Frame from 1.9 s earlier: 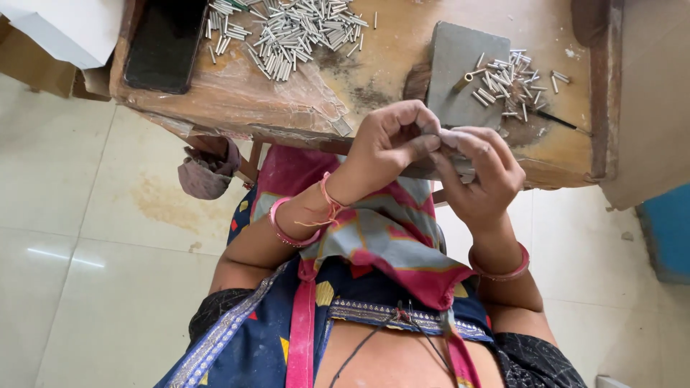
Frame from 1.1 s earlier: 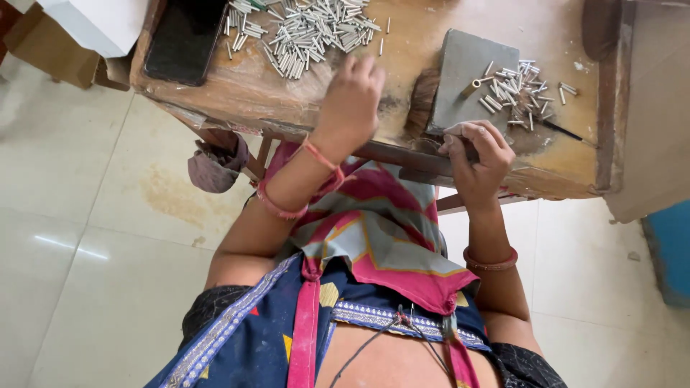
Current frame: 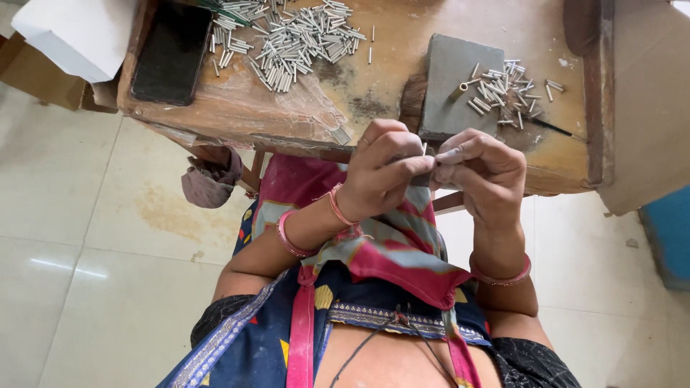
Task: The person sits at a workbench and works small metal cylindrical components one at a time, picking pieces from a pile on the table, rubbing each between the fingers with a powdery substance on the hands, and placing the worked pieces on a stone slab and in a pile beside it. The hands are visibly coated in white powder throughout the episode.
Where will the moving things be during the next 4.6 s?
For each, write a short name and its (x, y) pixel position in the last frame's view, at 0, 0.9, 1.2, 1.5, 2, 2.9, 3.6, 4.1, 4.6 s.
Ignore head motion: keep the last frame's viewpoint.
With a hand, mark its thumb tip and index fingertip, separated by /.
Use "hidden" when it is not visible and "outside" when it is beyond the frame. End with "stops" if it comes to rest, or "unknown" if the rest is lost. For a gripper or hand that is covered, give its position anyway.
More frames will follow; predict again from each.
small silver metal tube: (425, 149) (437, 152) (437, 155) (442, 159) (445, 159) hidden hidden hidden hidden
left hand: (424, 168)/(428, 160) (427, 157)/(421, 150) (428, 158)/(424, 152) (432, 157)/(427, 156) (435, 163)/(428, 161) (417, 64)/(428, 48) (406, 124)/(407, 112) (428, 153)/(433, 140) (425, 147)/(422, 144)
right hand: (446, 169)/(446, 163) (440, 155)/(447, 142) (444, 156)/(449, 144) (448, 159)/(452, 151) (449, 158)/(457, 153) (428, 129)/(429, 128) (418, 123)/(421, 116) (440, 146)/(435, 144) (431, 151)/(436, 142)

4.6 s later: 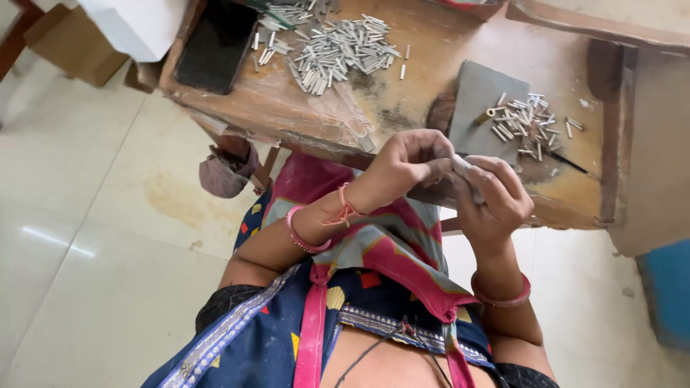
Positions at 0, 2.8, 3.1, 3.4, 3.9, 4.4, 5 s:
right hand: (455, 170)/(462, 161) (207, 330)/(163, 325) (200, 341)/(164, 342) (197, 346)/(156, 335) (203, 347)/(161, 337) (210, 326)/(176, 320) (433, 230)/(426, 220)

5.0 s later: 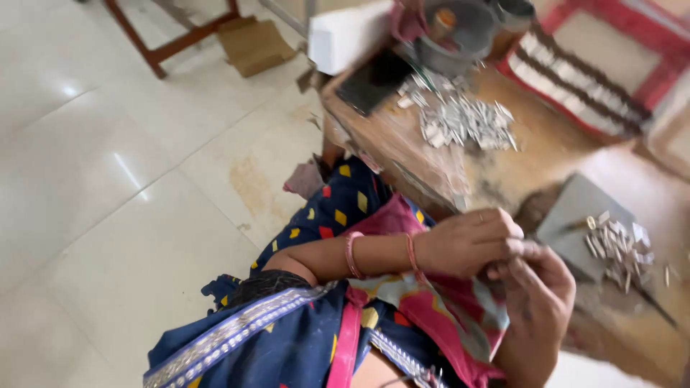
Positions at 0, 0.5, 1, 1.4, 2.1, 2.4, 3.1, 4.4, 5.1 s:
small silver metal tube: hidden (520, 226) (521, 218) (519, 211) hidden hidden hidden hidden hidden
left hand: (504, 265)/(523, 249) (510, 227)/(508, 218) (513, 221)/(509, 213) (505, 211)/(501, 201) (499, 218)/(495, 215) (485, 209)/(474, 213) (508, 216)/(491, 217) (519, 191)/(530, 183) (492, 172)/(504, 161)
right hand: (520, 263)/(516, 252) (534, 237)/(537, 233) (532, 224)/(540, 226) (531, 218)/(548, 208) (246, 285)/(231, 285) (242, 274)/(217, 264) unknown

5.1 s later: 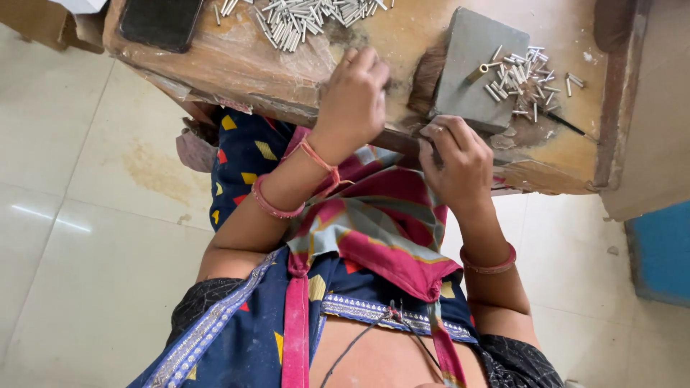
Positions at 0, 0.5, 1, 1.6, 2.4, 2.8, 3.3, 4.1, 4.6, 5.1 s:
small silver metal tube: hidden hidden hidden hidden (407, 97) (423, 112) (444, 133) (435, 139) (438, 146) (445, 155)
left hand: (379, 95)/(385, 78) (420, 149)/(443, 133) (421, 142)/(420, 138) (363, 9)/(371, 10) (398, 107)/(412, 91) (431, 136)/(437, 122) (422, 152)/(438, 138) (428, 146)/(422, 138) (430, 148)/(426, 142) (437, 154)/(424, 158)
right hand: (426, 142)/(428, 134) (436, 146)/(437, 141) (424, 149)/(436, 137) (442, 134)/(446, 129) (448, 131)/(449, 130) (454, 129)/(448, 129) (441, 152)/(440, 140) (450, 149)/(451, 147) (447, 149)/(454, 140) (446, 149)/(452, 147)

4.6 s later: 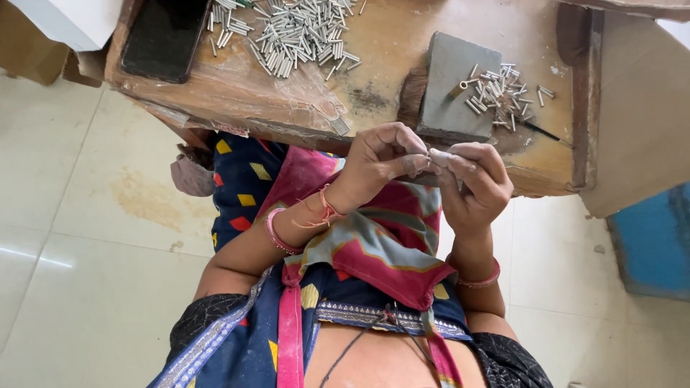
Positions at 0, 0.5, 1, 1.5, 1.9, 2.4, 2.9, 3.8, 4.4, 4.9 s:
left hand: (421, 161)/(417, 155) (428, 166)/(416, 170) (424, 85)/(419, 78) (441, 47)/(437, 52) (414, 98)/(418, 91) (411, 112)/(412, 105) (403, 101)/(409, 84) (412, 186)/(425, 178) (394, 143)/(413, 123) (416, 134)/(419, 117)
right hand: (437, 161)/(443, 153) (436, 162)/(442, 159) (482, 99)/(487, 96) (435, 109)/(438, 103) (421, 118)/(421, 106) (431, 112)/(436, 104) (425, 160)/(427, 149) (431, 185)/(426, 179) (420, 139)/(421, 132) (445, 129)/(444, 129)

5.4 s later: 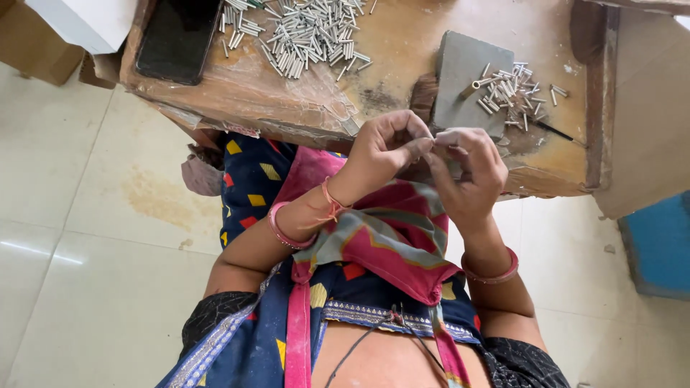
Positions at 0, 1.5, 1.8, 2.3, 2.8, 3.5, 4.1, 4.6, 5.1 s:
small silver metal tube: hidden hidden (458, 154) (449, 159) (443, 155) (445, 167) (453, 175) hidden hidden
left hand: (429, 143)/(425, 143) (435, 164)/(444, 142) (433, 167)/(446, 158) (439, 165)/(436, 157) (435, 161)/(430, 153) (439, 165)/(434, 162) (447, 171)/(435, 170) (440, 150)/(429, 147) (441, 136)/(422, 80)
right hand: (430, 149)/(445, 138) (453, 152)/(448, 147) (455, 166)/(456, 160) (466, 164)/(466, 161) (450, 163)/(456, 152) (453, 168)/(459, 161) (458, 176)/(465, 174) (451, 148)/(452, 142) (496, 108)/(505, 98)

